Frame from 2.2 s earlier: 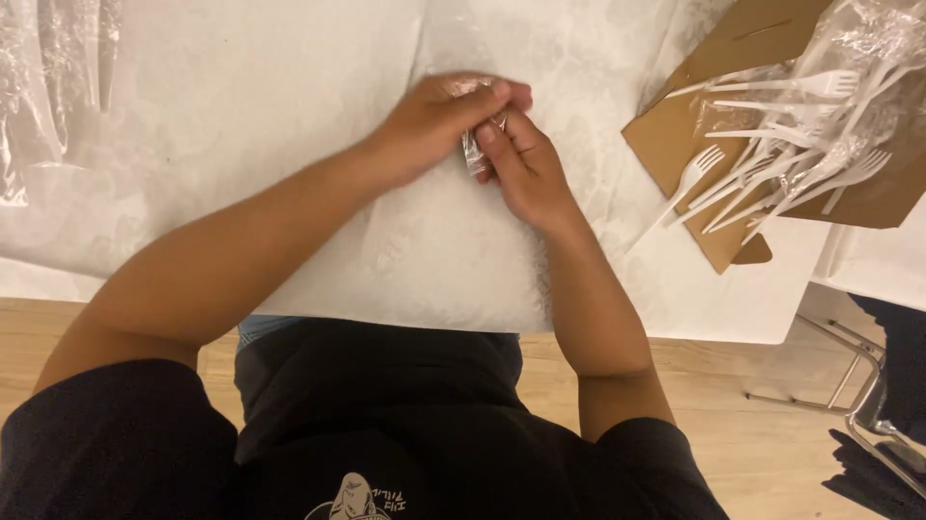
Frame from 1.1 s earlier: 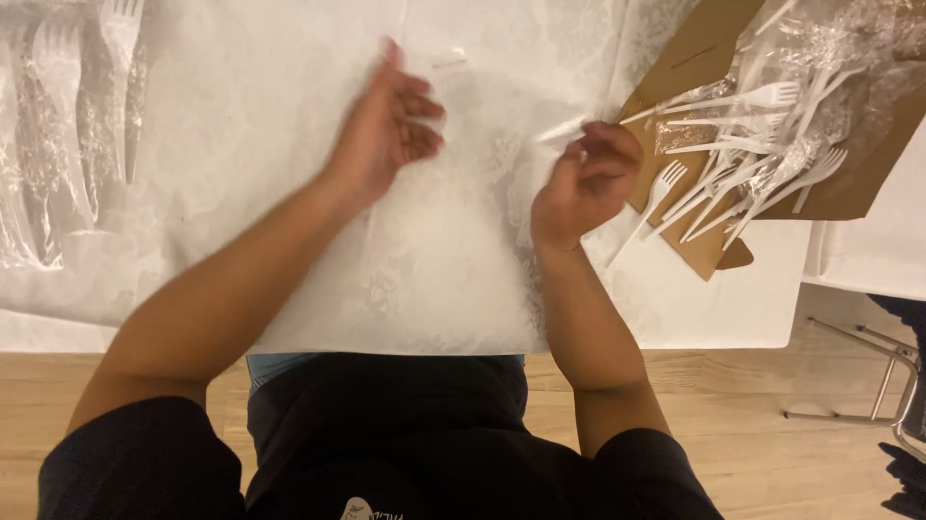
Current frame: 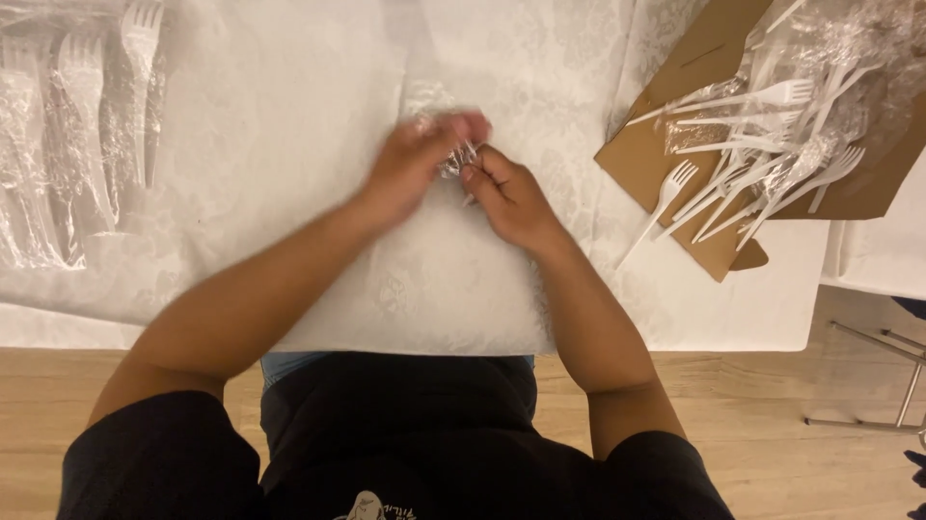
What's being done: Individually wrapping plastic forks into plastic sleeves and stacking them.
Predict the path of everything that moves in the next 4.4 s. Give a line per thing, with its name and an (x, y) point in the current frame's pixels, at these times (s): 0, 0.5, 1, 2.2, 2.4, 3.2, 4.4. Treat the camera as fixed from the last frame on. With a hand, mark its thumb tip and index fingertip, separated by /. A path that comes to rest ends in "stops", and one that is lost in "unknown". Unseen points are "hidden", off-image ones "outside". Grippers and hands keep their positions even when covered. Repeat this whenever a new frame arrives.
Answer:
clear plastic sleeve: (441, 127) (396, 119) (468, 147) (404, 153) (418, 193) (448, 235) (457, 230)
white plastic fork: (658, 212) (658, 212) (658, 212) (658, 212) (659, 207) (563, 128) (474, 203)
left hand: (462, 114)/(480, 117) outside/(325, 14) (475, 125)/(485, 116) (402, 57)/(406, 63) (449, 107)/(444, 108) (490, 176)/(492, 178) (487, 158)/(494, 181)
right hand: (468, 169)/(469, 188) (473, 187)/(481, 203) (465, 184)/(472, 195) (604, 190)/(622, 172) (650, 212)/(676, 196) (545, 134)/(565, 139) (507, 158)/(507, 142)

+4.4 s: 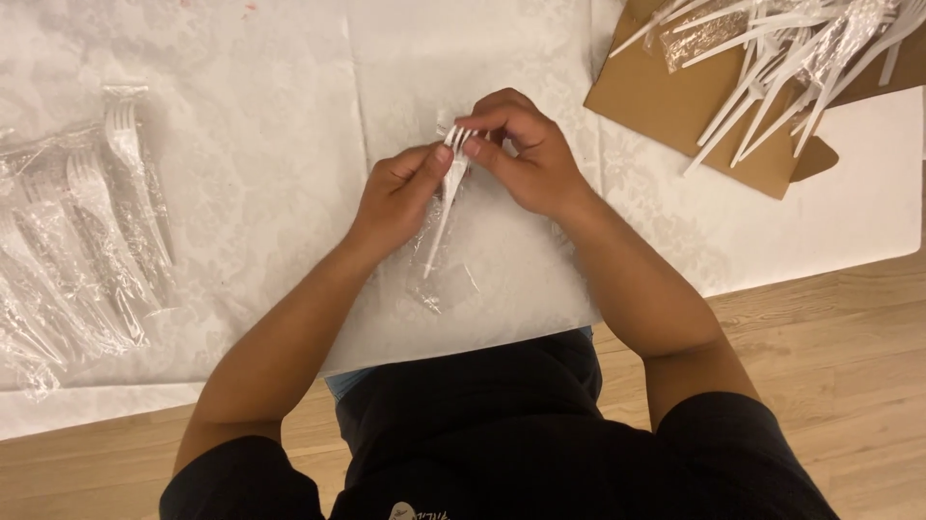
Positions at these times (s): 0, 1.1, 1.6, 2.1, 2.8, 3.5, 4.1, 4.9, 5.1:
clear plastic sleeve: (438, 231) (359, 153) (357, 162) (399, 187) (425, 150) (412, 148) (386, 163) (441, 226) (441, 226)
white plastic fork: (447, 199) (374, 134) (359, 160) (396, 184) (431, 200) (434, 187) (414, 195) (438, 237) (436, 232)
left hand: (445, 150)/(466, 168) (410, 122)/(429, 99) (419, 130)/(451, 140) (444, 157)/(445, 101) (432, 141)/(444, 148) (418, 130)/(439, 127) (296, 86)/(362, 122) (440, 143)/(453, 152) (445, 155)/(458, 152)
right hand: (468, 142)/(461, 127) (478, 118)/(478, 114) (462, 149)/(456, 134) (493, 107)/(479, 109) (497, 119)/(486, 88) (423, 196)/(430, 216) (422, 222)/(438, 230) (474, 148)/(450, 145) (477, 142)/(458, 119)

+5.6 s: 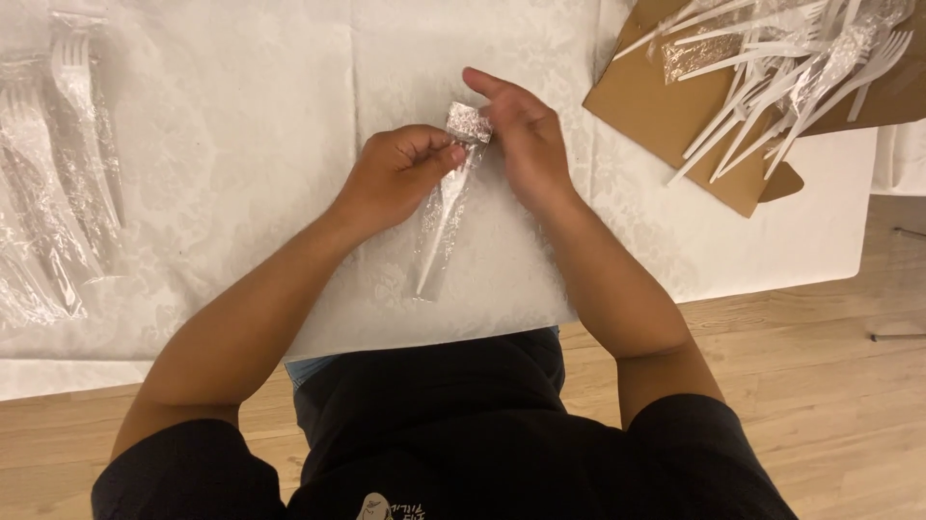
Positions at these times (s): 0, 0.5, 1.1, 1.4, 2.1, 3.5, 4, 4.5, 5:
clear plastic sleeve: (446, 209) (443, 208) (458, 210) (456, 205) (480, 200) hidden hidden hidden hidden
white plastic fork: (443, 218) (439, 218) (461, 207) (457, 208) (478, 206) hidden hidden hidden hidden
clear plastic sleeve: hidden hidden hidden hidden hidden hidden outside outside (406, 119)
left hand: (460, 153)/(467, 159) (457, 152)/(461, 163) (464, 162)/(468, 168) (464, 159)/(469, 164) (494, 162)/(493, 165) (317, 218)/(306, 212) (373, 240)/(369, 210) (433, 70)/(462, 57) (341, 41)/(395, 42)
right hand: (494, 96)/(464, 84) (463, 117)/(451, 96) (473, 158)/(472, 149) (474, 117)/(473, 127) (607, 48)/(579, 36) outside outside (502, 134)/(486, 98) (476, 165)/(498, 185)

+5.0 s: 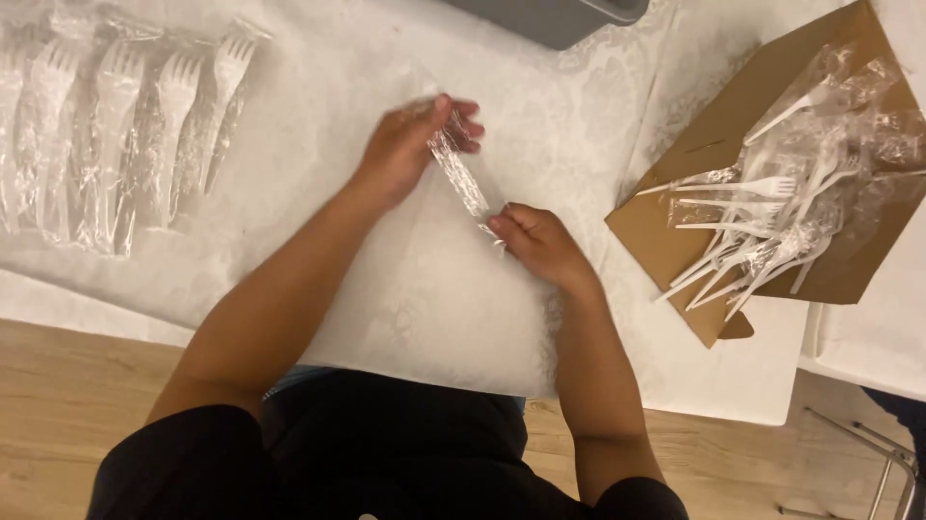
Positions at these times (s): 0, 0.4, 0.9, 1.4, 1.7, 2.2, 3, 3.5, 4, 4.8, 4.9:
clear plastic sleeve: (456, 166) (442, 156) (473, 175) (515, 179) (499, 183) (473, 166) (444, 181) (442, 205) (444, 209) (455, 214) (454, 222)
white plastic fork: hidden hidden hidden hidden hidden hidden hidden hidden hidden (878, 177) (819, 161)
left hand: (441, 95)/(471, 110) (375, 40)/(433, 81) (463, 112)/(481, 127) (337, 55)/(418, 62) (508, 179)/(523, 169) (494, 155)/(513, 161) (427, 73)/(436, 74) (458, 103)/(466, 115) (470, 120)/(476, 128) (482, 131)/(483, 130) (489, 144)/(493, 139)
right hand: (493, 221)/(505, 243) (498, 232)/(522, 252) (500, 219)/(504, 238) (530, 196)/(550, 213) (509, 199)/(519, 214) (495, 205)/(498, 226) (511, 273)/(510, 268) (769, 204)/(767, 200) (780, 145)/(796, 138) (807, 238)/(805, 229) (722, 219)/(717, 190)

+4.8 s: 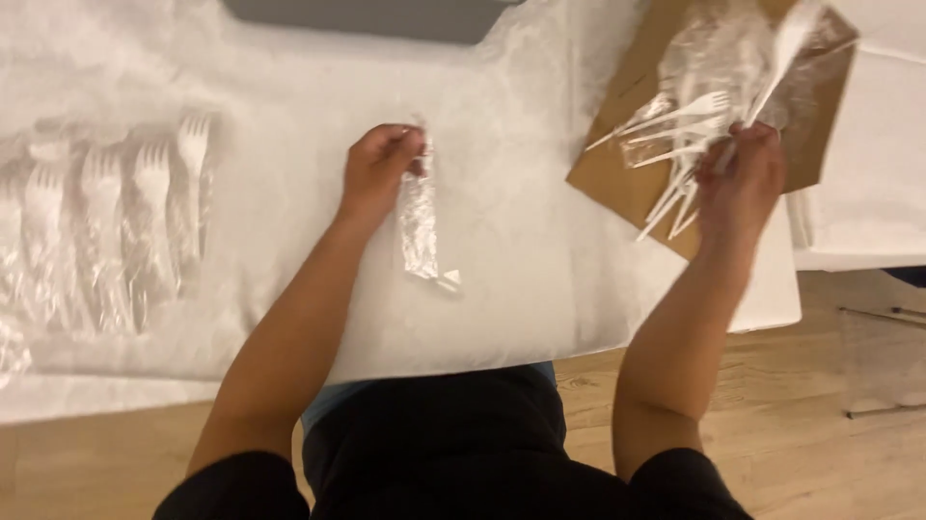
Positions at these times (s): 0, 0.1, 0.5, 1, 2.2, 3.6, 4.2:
clear plastic sleeve: (420, 217) (421, 224) (436, 236) (426, 240) (441, 234) (431, 174) (376, 177)
white plastic fork: (778, 65) (722, 68) (533, 130) (512, 157) (555, 124) (469, 155) (411, 173)
left hand: (418, 137)/(420, 135) (428, 145)/(431, 141) (453, 167)/(454, 159) (464, 162)/(475, 167) (467, 178)/(470, 177) (444, 163)/(442, 134) (438, 153)/(446, 136)
right hand: (739, 139)/(735, 132) (659, 147)/(646, 122) (488, 173)/(490, 142) (475, 155)/(464, 157) (530, 137)/(527, 132) (523, 138)/(534, 127) (472, 169)/(481, 145)

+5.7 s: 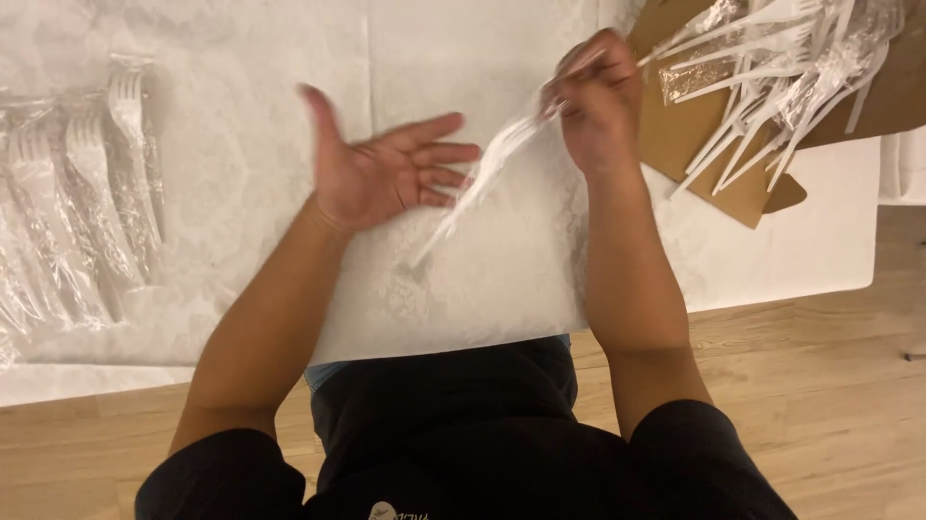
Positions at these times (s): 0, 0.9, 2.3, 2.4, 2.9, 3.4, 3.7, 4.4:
clear plastic sleeve: (499, 152) (381, 141) (437, 212) (442, 198) (446, 198) (444, 197) (439, 197) (460, 187)
white plastic fork: (480, 181) (406, 171) (437, 212) (442, 198) (447, 203) (441, 202) (437, 202) (460, 195)
left hand: (314, 101)/(458, 124) (350, 79)/(385, 78) (413, 110)/(412, 149) (420, 115)/(430, 130) (450, 145)/(451, 129) (451, 146)/(456, 134) (449, 146)/(456, 136) (448, 143)/(469, 138)
right hand: (549, 89)/(573, 80) (424, 215)/(426, 211) (460, 126)/(452, 132) (463, 124)/(454, 130) (453, 114)/(449, 114) (464, 99)/(445, 119) (456, 105)/(441, 117) (479, 133)/(485, 127)

